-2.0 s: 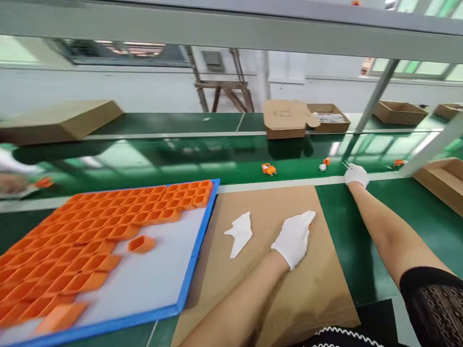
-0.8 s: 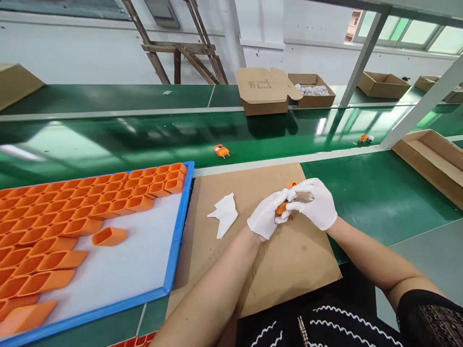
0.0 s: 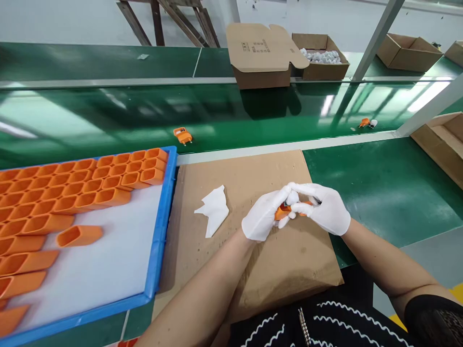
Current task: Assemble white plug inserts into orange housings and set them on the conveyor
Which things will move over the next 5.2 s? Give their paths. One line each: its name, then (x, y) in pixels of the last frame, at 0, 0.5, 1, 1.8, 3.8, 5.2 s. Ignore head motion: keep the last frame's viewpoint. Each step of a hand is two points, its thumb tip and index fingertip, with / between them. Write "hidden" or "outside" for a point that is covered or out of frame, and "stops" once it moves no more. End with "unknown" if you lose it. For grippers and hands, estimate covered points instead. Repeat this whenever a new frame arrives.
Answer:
orange housing: (282, 212) (284, 213) (285, 200) (278, 193) (285, 199) (289, 196)
white insert with orange plug: (297, 201) (302, 204) (314, 181) (312, 190) (293, 197) (297, 201)
metal tweezers: (315, 200) (308, 204) (329, 191) (334, 205) (303, 217) (316, 188)
left hand: (293, 186)/(289, 211) (299, 191)/(290, 213) (297, 207)/(294, 186) (276, 172)/(287, 185) (290, 180)/(296, 186) (300, 191)/(300, 181)
right hand: (293, 204)/(283, 190) (290, 208)/(284, 188) (310, 183)/(302, 175) (308, 194)/(303, 181) (303, 199)/(288, 197) (293, 201)/(297, 199)

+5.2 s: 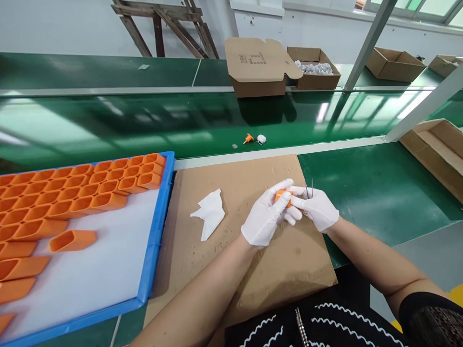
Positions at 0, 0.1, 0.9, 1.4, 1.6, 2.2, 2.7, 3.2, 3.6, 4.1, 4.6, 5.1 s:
orange housing: (283, 198) (287, 195) (280, 195) (277, 194) (276, 194) (268, 190) (272, 192) (273, 193) (274, 194) (273, 194) (274, 193) (278, 195)
white insert with orange plug: (292, 202) (291, 204) (288, 209) (288, 205) (286, 204) (280, 198) (277, 200) (278, 201) (279, 201) (279, 200) (288, 200) (290, 206)
metal tweezers: (309, 190) (306, 189) (313, 193) (319, 196) (315, 198) (285, 193) (285, 198) (287, 199) (285, 201) (286, 200) (301, 194) (301, 190)
left hand: (293, 192)/(294, 183) (299, 201)/(289, 177) (283, 201)/(284, 182) (278, 199)/(279, 180) (274, 199)/(277, 179) (265, 195)/(268, 176) (263, 196)/(274, 178) (263, 197)/(275, 179) (264, 198)/(276, 179) (264, 199)/(276, 179) (281, 198)/(279, 184) (288, 202)/(285, 189)
right hand: (287, 202)/(292, 201) (287, 202)/(292, 207) (304, 188)/(292, 192) (299, 198)/(302, 197) (294, 203)/(298, 204) (293, 197)/(288, 195) (295, 198)/(288, 199) (298, 198)/(290, 199) (298, 201)/(288, 200) (296, 200)/(288, 200) (301, 192)/(292, 193) (301, 189)/(293, 192)

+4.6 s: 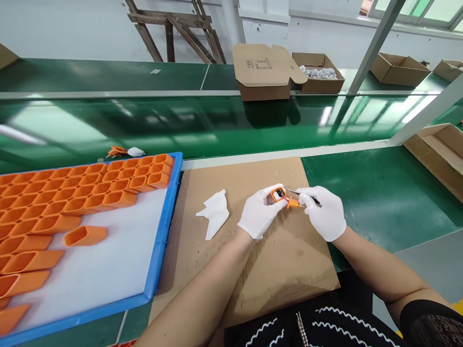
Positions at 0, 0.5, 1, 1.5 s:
orange housing: (278, 195) (281, 197) (283, 200) (285, 204)
white insert with orange plug: (291, 201) (293, 208) (297, 202) (300, 209)
left hand: (284, 200)/(283, 185) (292, 204)/(289, 191) (294, 206)/(293, 191) (297, 208)/(295, 193)

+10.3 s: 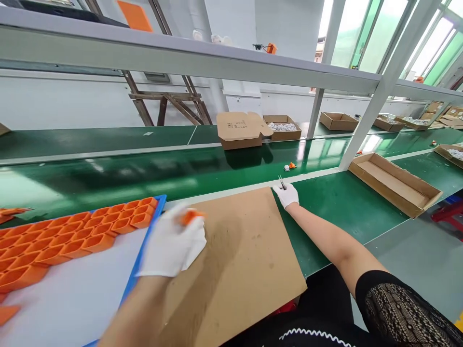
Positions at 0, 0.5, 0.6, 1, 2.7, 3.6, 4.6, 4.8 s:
metal tweezers: (282, 183) (277, 170) (276, 168) (268, 173) hidden (261, 240) (256, 246) (252, 252)
orange housing: hidden (248, 224) (246, 226) (242, 225) (237, 225) (239, 224) (243, 229) (246, 231)
white insert with orange plug: (290, 167) (277, 170) (277, 172) (270, 174) hidden (246, 214) (248, 219) (255, 216)
right hand: (276, 184)/(278, 187) (277, 170)/(280, 166) (274, 170)/(277, 167) (267, 168)/(270, 168) unknown

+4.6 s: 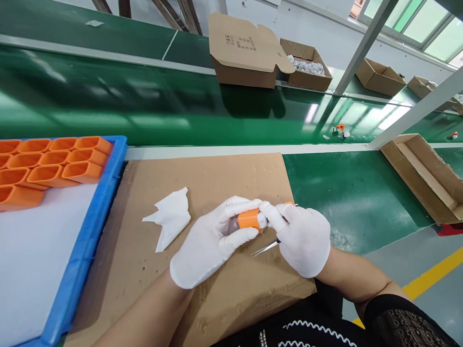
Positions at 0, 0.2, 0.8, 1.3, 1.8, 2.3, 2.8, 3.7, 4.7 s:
metal tweezers: (266, 248) (257, 249) (266, 254) (274, 237) (282, 210) (293, 220) (300, 213) (299, 224) (272, 207)
orange housing: (249, 220) (251, 219) (242, 219) (240, 215) (252, 207) (247, 207) (249, 217) (252, 244) (248, 222)
white insert with orange plug: (263, 219) (271, 209) (259, 214) (255, 214) (260, 222) (262, 218) (254, 233) (254, 264) (249, 240)
left hand: (260, 225)/(262, 209) (267, 223)/(266, 206) (261, 230)/(254, 201) (253, 223)/(253, 196) (254, 217)/(249, 204) (255, 215)/(254, 196) (254, 231)/(261, 203) (255, 261)/(268, 247) (254, 237)/(257, 211)
right hand: (276, 214)/(261, 206) (273, 221)/(258, 201) (266, 233)/(247, 208) (261, 217)/(251, 203) (255, 214)/(260, 220) (279, 217)/(259, 201) (276, 220)/(275, 215) (272, 238)/(270, 241) (270, 204)/(264, 211)

